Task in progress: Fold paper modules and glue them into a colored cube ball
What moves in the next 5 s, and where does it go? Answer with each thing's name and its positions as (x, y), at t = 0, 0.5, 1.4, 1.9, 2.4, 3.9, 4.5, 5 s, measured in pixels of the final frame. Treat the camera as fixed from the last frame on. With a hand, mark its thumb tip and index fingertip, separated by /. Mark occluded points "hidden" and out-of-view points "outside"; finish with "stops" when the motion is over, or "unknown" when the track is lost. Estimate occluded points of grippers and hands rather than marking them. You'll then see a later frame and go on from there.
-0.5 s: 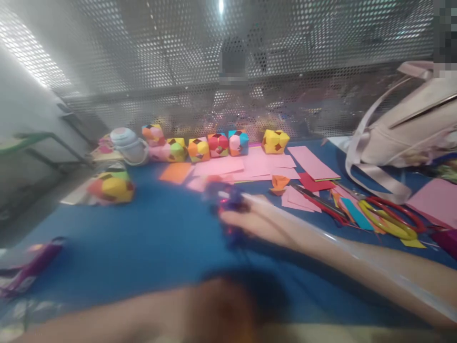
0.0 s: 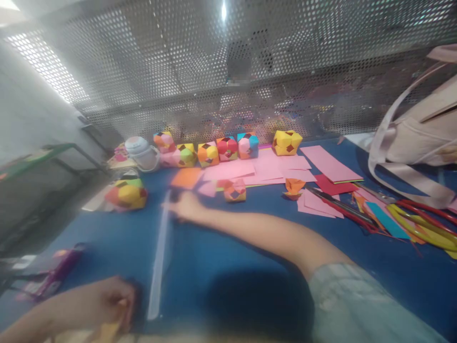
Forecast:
dark blue glue gun: (176, 196) (165, 197) stops
yellow and pink paper module: hidden (167, 317) (307, 214) (262, 202) (267, 207) (261, 206) (301, 225) (284, 220)
orange and green paper module: (293, 188) (293, 188) (283, 187) (277, 187) (276, 191) (269, 192) (272, 201) (270, 204)
right hand: (157, 208)/(173, 213) (146, 208)/(162, 214) (284, 203)/(281, 197) (280, 201)/(274, 204) (284, 209)/(276, 206) (275, 197)/(269, 191) (304, 222)/(296, 225) (290, 219)/(282, 218)

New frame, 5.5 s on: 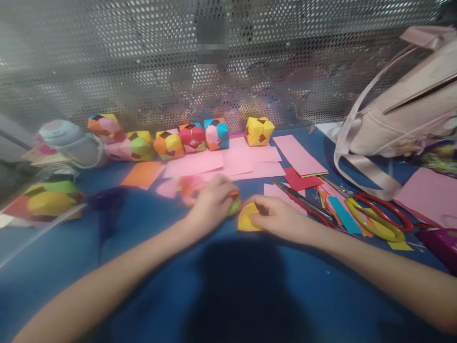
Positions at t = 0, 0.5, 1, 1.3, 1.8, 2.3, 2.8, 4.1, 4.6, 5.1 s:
yellow and pink paper module: (248, 218) (249, 216) (253, 210) (251, 204) (257, 218) (255, 218) (253, 216) (242, 208) (242, 208) (251, 202)
orange and green paper module: (234, 205) (226, 200) (231, 205) (224, 207) (222, 217) (223, 214) (223, 213) (221, 209) (222, 209) (234, 203)
left hand: (229, 196)/(239, 197) (224, 201)/(227, 194) (225, 200)/(236, 195) (224, 222)/(234, 204) (222, 232)/(228, 210) (224, 226)/(233, 214) (220, 225)/(232, 215) (223, 224)/(230, 205) (224, 224)/(231, 206) (208, 216)/(214, 197)
right hand: (254, 218)/(244, 216) (248, 214)/(243, 212) (248, 207)/(246, 208) (259, 212)/(249, 207) (259, 229)/(252, 210) (260, 224)/(249, 216) (261, 222)/(247, 216) (247, 215)/(241, 199) (245, 217)/(240, 201) (250, 208)/(250, 199)

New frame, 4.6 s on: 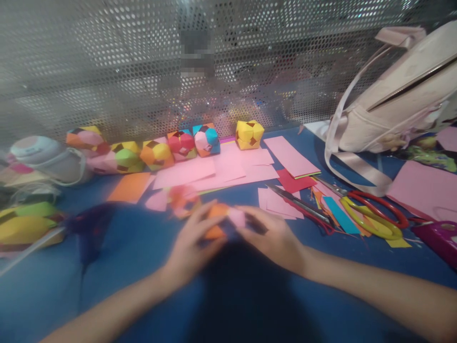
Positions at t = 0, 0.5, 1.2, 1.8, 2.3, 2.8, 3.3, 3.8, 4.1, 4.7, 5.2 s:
yellow and pink paper module: (236, 217) (246, 209) (241, 203) (240, 209) (236, 211) (239, 200) (240, 204) (240, 208) stops
orange and green paper module: (216, 220) (229, 212) (225, 204) (223, 204) (220, 202) (221, 192) (226, 200) stops
pink folded paper module: (157, 201) (157, 201) (154, 203) (207, 254) (221, 238) (209, 229) (135, 190) (146, 187) (145, 200) stops
yellow paper cube ball: (249, 134) (249, 134) (249, 134) (249, 134) (249, 134) (249, 134) (249, 134) (249, 134) (246, 136) (232, 137) (227, 137)
left hand: (219, 237)/(225, 217) (199, 231)/(205, 210) (160, 208)/(167, 197) (211, 268)/(219, 245) (223, 251)/(224, 228) (218, 239)/(211, 219) (150, 194)/(140, 185) (154, 193)/(149, 182) (170, 204)/(179, 199) (204, 239)/(212, 239) (210, 241)/(216, 239)
right hand: (240, 228)/(233, 210) (245, 217)/(244, 206) (242, 207)/(242, 197) (247, 212)/(233, 211) (240, 215)/(224, 207) (239, 210)/(228, 192) (241, 218)/(230, 210) (269, 136)/(263, 127) (261, 144)/(256, 132) (242, 141)/(237, 128) (236, 142)/(233, 130)

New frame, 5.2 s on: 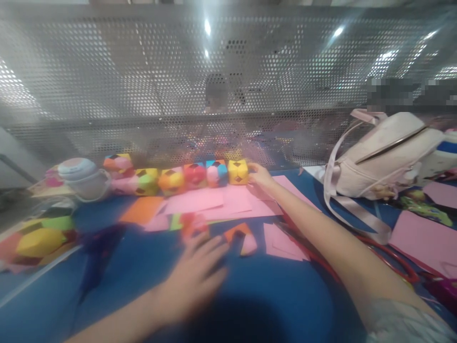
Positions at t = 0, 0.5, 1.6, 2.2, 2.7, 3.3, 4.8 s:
red-handled scissors: (306, 248) (306, 248) (306, 248) (301, 240) (270, 206) (271, 210) (271, 210)
pink paper square: (285, 241) (285, 241) (285, 241) (285, 241) (285, 241) (280, 237) (247, 291)
pink paper square: (278, 247) (278, 247) (278, 247) (278, 247) (278, 247) (274, 243) (260, 221)
left hand: (219, 274)/(225, 273) (223, 278)/(228, 275) (226, 291)/(237, 281) (213, 309)/(210, 327) (249, 315)/(247, 322) (246, 302)/(246, 305) (238, 259)/(248, 266)
right hand: (246, 177)/(243, 166) (236, 180)/(239, 162) (239, 179)/(236, 164) (305, 254)/(294, 245) (264, 206)/(261, 207) (282, 240)/(281, 238) (264, 212)/(280, 213)

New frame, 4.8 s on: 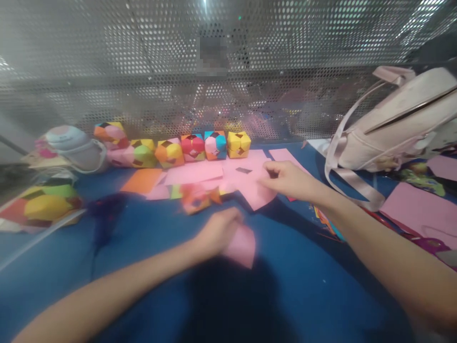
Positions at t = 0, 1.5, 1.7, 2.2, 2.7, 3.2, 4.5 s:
pink paper square: (241, 245) (242, 227) (242, 235) (238, 228) (236, 226) (241, 245) (242, 245)
pink paper square: (256, 189) hidden (279, 220) stops
left hand: (234, 222)/(243, 228) (226, 223)/(225, 220) (224, 235)/(230, 237) (222, 242)/(225, 248) (218, 232)/(216, 243) (221, 231)/(227, 223) (219, 242)/(225, 251)
right hand: (261, 181)/(277, 180) (257, 223)/(256, 225) (257, 243)/(253, 245) (250, 243)/(247, 246) (245, 227)/(250, 235) (259, 240)/(256, 253) (257, 240)/(258, 250)

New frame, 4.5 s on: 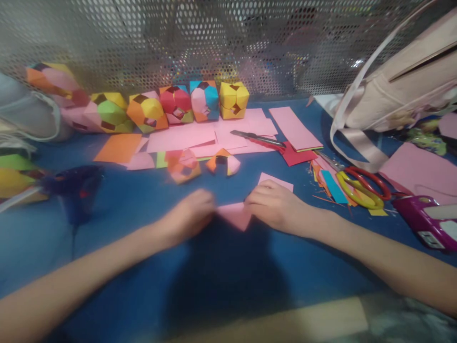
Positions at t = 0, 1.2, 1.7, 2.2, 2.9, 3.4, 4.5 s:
pink paper square: (235, 214) (235, 196) (237, 203) (236, 211) (233, 212) (232, 211) (236, 211)
left hand: (211, 210)/(217, 218) (221, 191)/(223, 197) (217, 197)/(222, 194) (217, 197)/(224, 199) (217, 200)/(221, 206) (216, 200)/(222, 205) (219, 208)/(215, 215)
right hand: (251, 207)/(251, 215) (247, 190)/(249, 179) (247, 197)/(255, 201) (247, 202)/(241, 210) (244, 214)/(243, 218) (242, 214)/(246, 219) (255, 208)/(262, 219)

